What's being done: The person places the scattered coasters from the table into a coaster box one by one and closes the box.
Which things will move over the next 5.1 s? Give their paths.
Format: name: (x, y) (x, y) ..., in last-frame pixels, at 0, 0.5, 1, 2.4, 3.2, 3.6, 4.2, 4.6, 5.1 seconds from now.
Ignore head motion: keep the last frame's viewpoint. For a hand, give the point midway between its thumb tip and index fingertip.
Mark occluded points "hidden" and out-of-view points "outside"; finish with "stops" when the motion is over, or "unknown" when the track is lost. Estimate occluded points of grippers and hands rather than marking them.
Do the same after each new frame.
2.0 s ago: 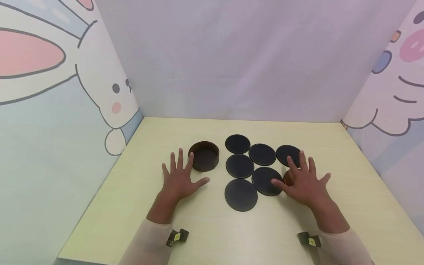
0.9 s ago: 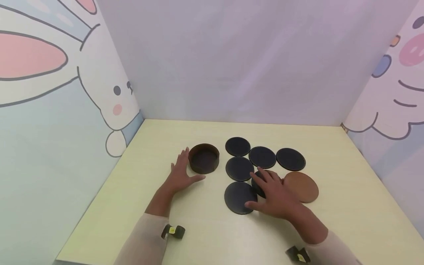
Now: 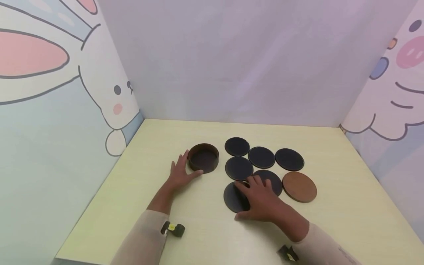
black round coaster: (239, 197) (239, 197) (239, 197) (233, 196) (229, 187) (226, 180) (215, 164) (207, 158) (203, 156)
right hand: (236, 203) (236, 204) (236, 204) (230, 199) (227, 191) (224, 184) (213, 167) (206, 160) (202, 156)

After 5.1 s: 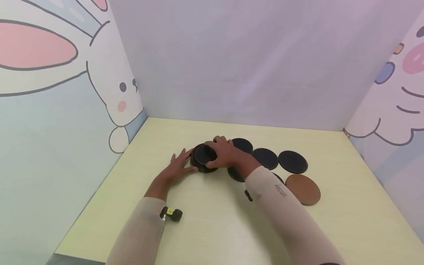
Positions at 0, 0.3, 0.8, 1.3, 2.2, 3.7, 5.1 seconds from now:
right hand: (205, 155) (205, 154) (204, 154) (207, 152) (228, 153) (237, 174) (236, 174)

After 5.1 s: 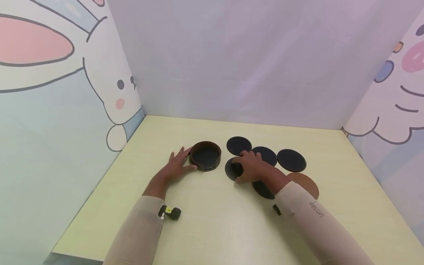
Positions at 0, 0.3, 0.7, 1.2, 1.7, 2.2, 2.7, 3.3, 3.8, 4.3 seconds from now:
black round coaster: (239, 169) (238, 169) (237, 168) (236, 161) (234, 154) (221, 151) (208, 152) (204, 152) (204, 155) (205, 157)
right hand: (234, 173) (234, 173) (233, 172) (232, 164) (229, 156) (217, 154) (204, 153) (201, 154) (200, 154) (208, 144)

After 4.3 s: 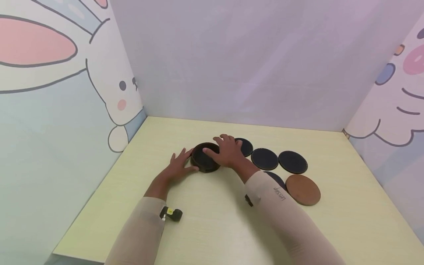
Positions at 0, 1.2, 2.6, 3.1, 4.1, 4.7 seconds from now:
right hand: (209, 145) (232, 145) (237, 150) (236, 149) (236, 147) (234, 144)

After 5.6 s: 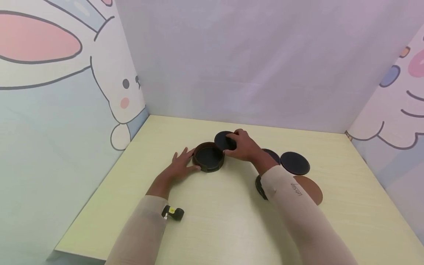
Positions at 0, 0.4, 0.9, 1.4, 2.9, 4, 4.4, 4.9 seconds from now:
black round coaster: (227, 141) (216, 147) (210, 151) (208, 153) (209, 157) stops
right hand: (226, 144) (216, 150) (209, 153) (208, 154) (223, 142) (257, 152) (260, 156) (262, 162)

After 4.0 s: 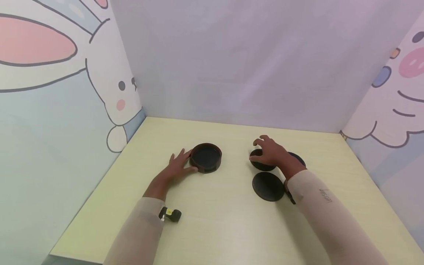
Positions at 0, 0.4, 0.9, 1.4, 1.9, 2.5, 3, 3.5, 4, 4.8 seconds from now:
black round coaster: (263, 160) (263, 160) (263, 160) (263, 160) (263, 160) (263, 158) (262, 156) (255, 153) (244, 149) (222, 151)
right hand: (254, 152) (256, 157) (258, 162) (259, 162) (259, 161) (260, 157) (259, 155) (253, 153) (242, 150) (220, 152)

